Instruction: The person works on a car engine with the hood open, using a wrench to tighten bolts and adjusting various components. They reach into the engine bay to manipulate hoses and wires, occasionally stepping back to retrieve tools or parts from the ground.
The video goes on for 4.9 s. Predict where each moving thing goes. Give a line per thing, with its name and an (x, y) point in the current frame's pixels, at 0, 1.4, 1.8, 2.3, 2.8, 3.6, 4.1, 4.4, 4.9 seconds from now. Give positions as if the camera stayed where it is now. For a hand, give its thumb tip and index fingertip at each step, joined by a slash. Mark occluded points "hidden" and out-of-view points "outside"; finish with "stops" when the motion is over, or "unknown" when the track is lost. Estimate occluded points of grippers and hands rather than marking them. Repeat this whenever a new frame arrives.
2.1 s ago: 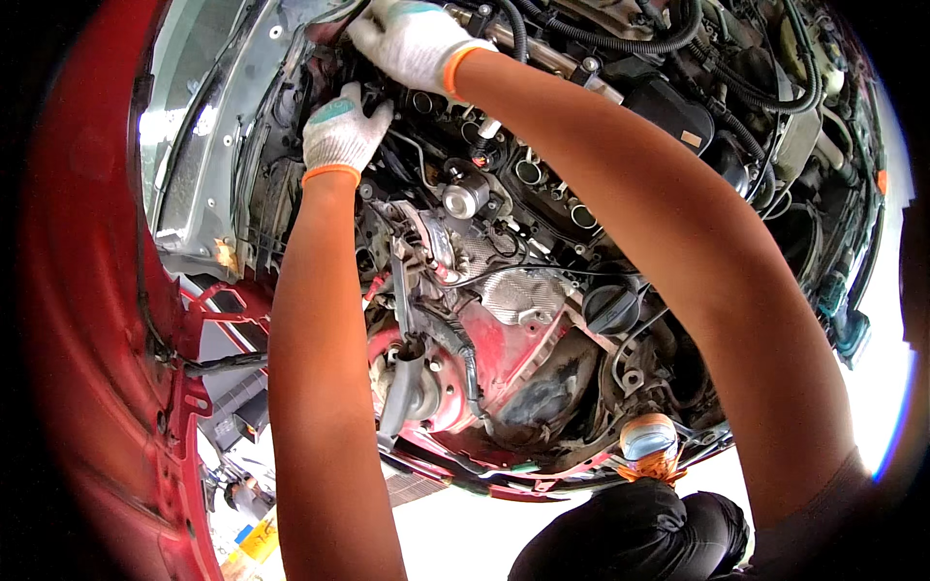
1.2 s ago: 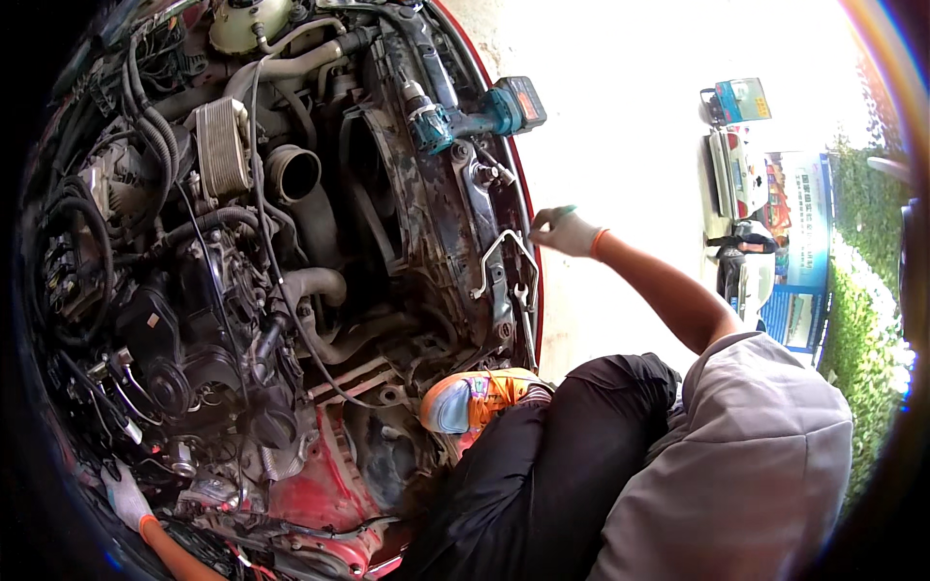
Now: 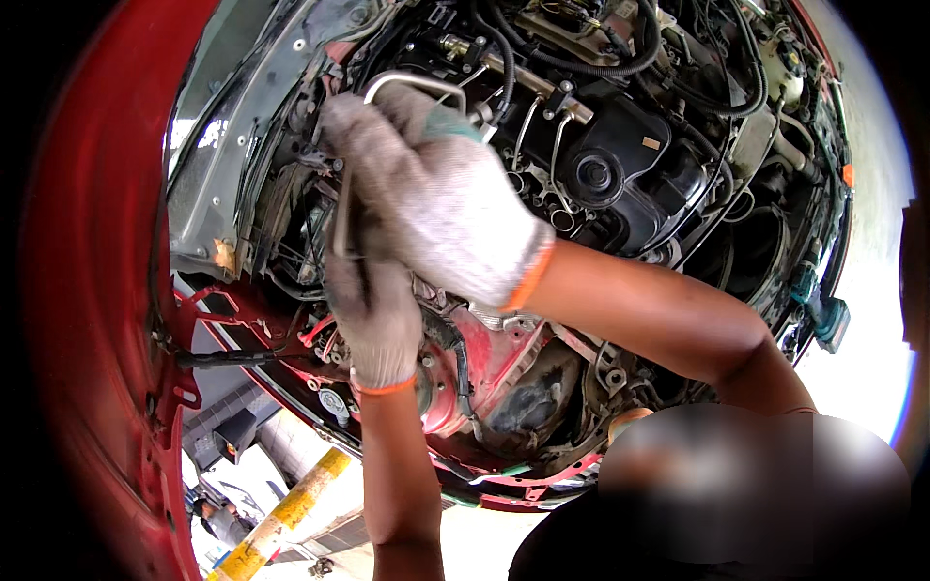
bent silver metal fuel pipe: (369, 90) (391, 105) (370, 97) (323, 105) (350, 76) (377, 106) (384, 113) (378, 119) (377, 132)
left hand: (369, 228)/(359, 187) (389, 146)/(392, 145) (365, 132)/(372, 125) (314, 144)/(325, 128) (325, 49)/(345, 24) (378, 128)/(361, 102) (367, 116)/(357, 92) (368, 114)/(357, 92) (432, 128)/(382, 142)
right hand: (345, 119)/(346, 150) (417, 77)/(419, 73) (426, 73)/(417, 63) (392, 63)/(403, 74) (371, 104)/(393, 88) (450, 72)/(439, 71) (444, 77)/(440, 72) (408, 82)/(419, 69) (406, 75)/(421, 58)

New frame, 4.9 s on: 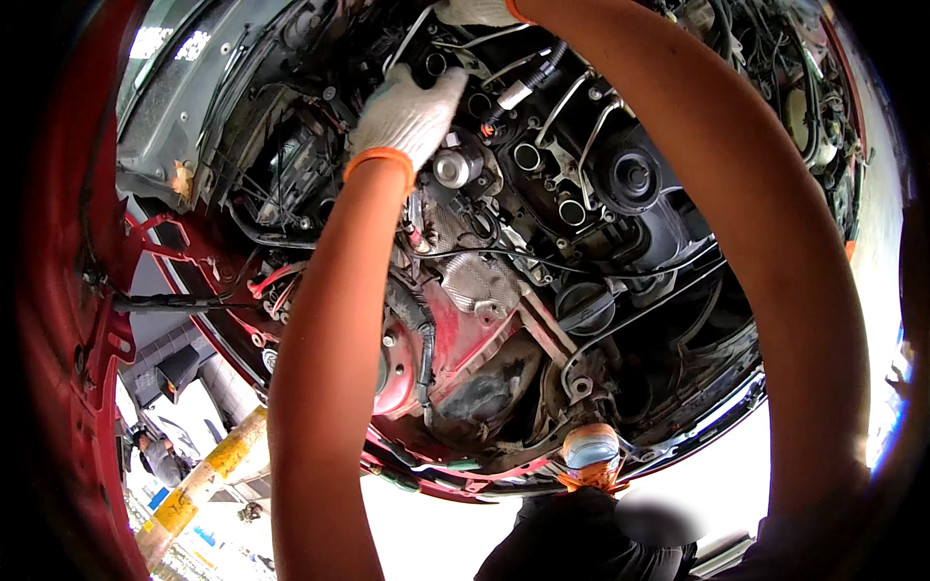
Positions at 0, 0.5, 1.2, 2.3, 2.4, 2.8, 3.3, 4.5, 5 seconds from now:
bent silver metal fuel pipe: (389, 67) (383, 66) (391, 71) (384, 74) (388, 73) (384, 77) (375, 76) (391, 62) (425, 21)
left hand: (456, 76)/(393, 80) (425, 109)/(412, 98) (446, 109)/(436, 99) (435, 114)/(439, 108) (437, 116)/(443, 110) (442, 111)/(446, 106) (427, 113)/(433, 106) (450, 114)/(441, 103) (447, 117)/(449, 111)
right hand: (442, 11)/outside (446, 8)/(459, 3) outside (485, 4)/outside (497, 0)/outside (494, 4)/outside outside (497, 8)/outside (506, 8)/outside

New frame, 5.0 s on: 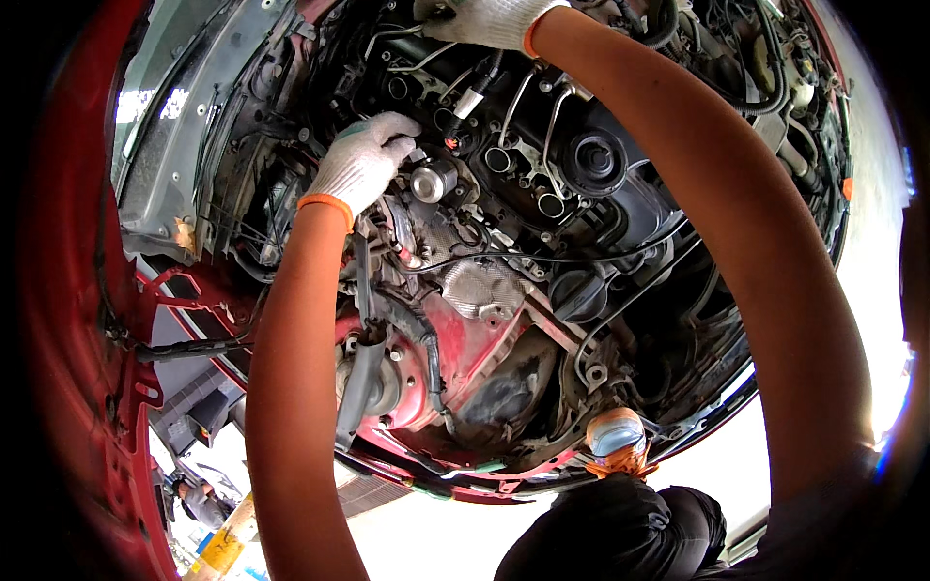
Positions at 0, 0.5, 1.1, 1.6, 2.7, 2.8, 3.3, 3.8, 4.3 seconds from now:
left hand: (408, 140)/(409, 134) (401, 142)/(405, 134) (399, 155)/(397, 134) (395, 156)/(387, 128) (390, 140)/(385, 125) (392, 139)/(386, 124) (394, 134)/(387, 123) (397, 134)/(393, 124) (389, 130)/(382, 118)
right hand: (437, 25)/(435, 11) (419, 31)/(419, 13) (419, 32)/(419, 15) (419, 33)/(417, 18) (420, 29)/(415, 12) (423, 30)/(418, 15) (424, 32)/(420, 16) (427, 32)/(419, 18) (413, 136)/(415, 121)

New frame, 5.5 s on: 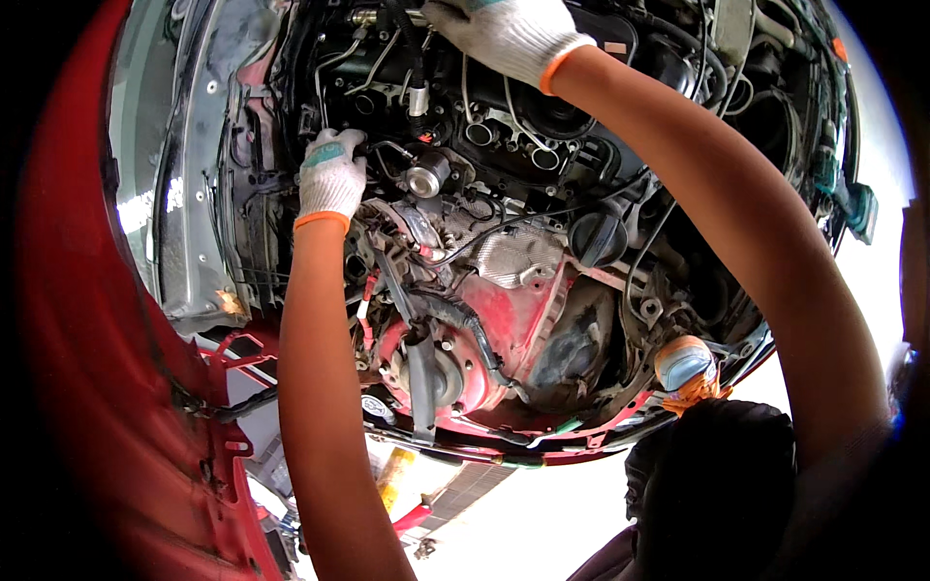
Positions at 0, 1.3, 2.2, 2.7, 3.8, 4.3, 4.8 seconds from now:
bent silver metal fuel pipe: (323, 113) (335, 92) (325, 112) (328, 107) (332, 114) (325, 117) (323, 190)
left hand: (360, 159)/(356, 139) (384, 162)/(386, 141) (403, 142)/(393, 156) (401, 145)/(404, 155) (394, 150)/(398, 155) (412, 155)/(407, 165) (306, 129)/(293, 116)
right hand: (432, 6)/(452, 8) (417, 18)/(431, 18) (422, 17)/(433, 11) (422, 14)/(434, 10) (419, 15)/(429, 10) (426, 16)/(437, 11) (431, 13)/(439, 9)

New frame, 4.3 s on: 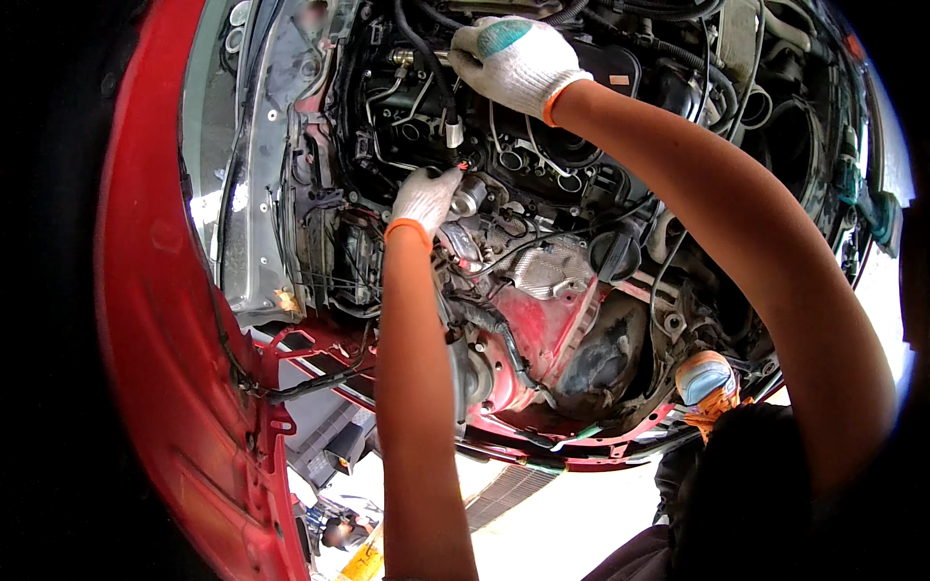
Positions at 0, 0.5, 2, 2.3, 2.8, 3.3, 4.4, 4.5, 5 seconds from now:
bent silver metal fuel pipe: (375, 147) (407, 166) stops
left hand: (455, 176)/(452, 184) (359, 151)/(347, 139) (368, 150)/(362, 142) (369, 149)/(362, 141) (369, 142)/(362, 132) (368, 143)/(363, 134) (356, 157)/(353, 146) (369, 138)/(365, 127) (371, 141)/(363, 130)
right hand: (455, 56)/(466, 49) (460, 53)/(468, 46) (332, 104)/(354, 102) (357, 117)/(349, 110) (381, 109)/(380, 101) (389, 107)/(389, 94) (388, 114)/(385, 109) (401, 95)/(402, 91) (386, 126)/(376, 119)

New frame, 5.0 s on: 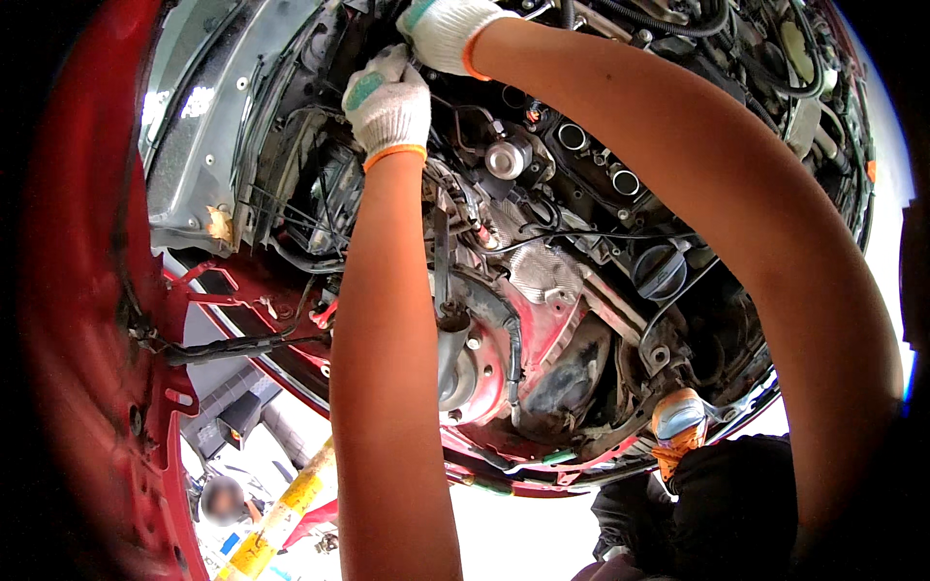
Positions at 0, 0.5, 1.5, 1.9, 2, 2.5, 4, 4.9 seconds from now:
silver open-end wrench: (494, 460) (494, 460) (494, 460) (494, 460) (494, 460) (494, 460) (494, 460) (531, 452)
left hand: (420, 53)/(413, 38) (416, 58)/(413, 44) (415, 63)/(412, 48) (413, 64)/(408, 49) (415, 63)/(410, 48) (414, 64)/(406, 47) (391, 69)/(389, 59) (511, 506)/(510, 484)
right hand: (448, 43)/(438, 31) (441, 34)/(429, 28) (434, 41)/(427, 33) (437, 39)/(429, 36) (436, 36)/(428, 32) (434, 40)/(427, 32) (635, 427)/(628, 415) (545, 455)/(555, 426)

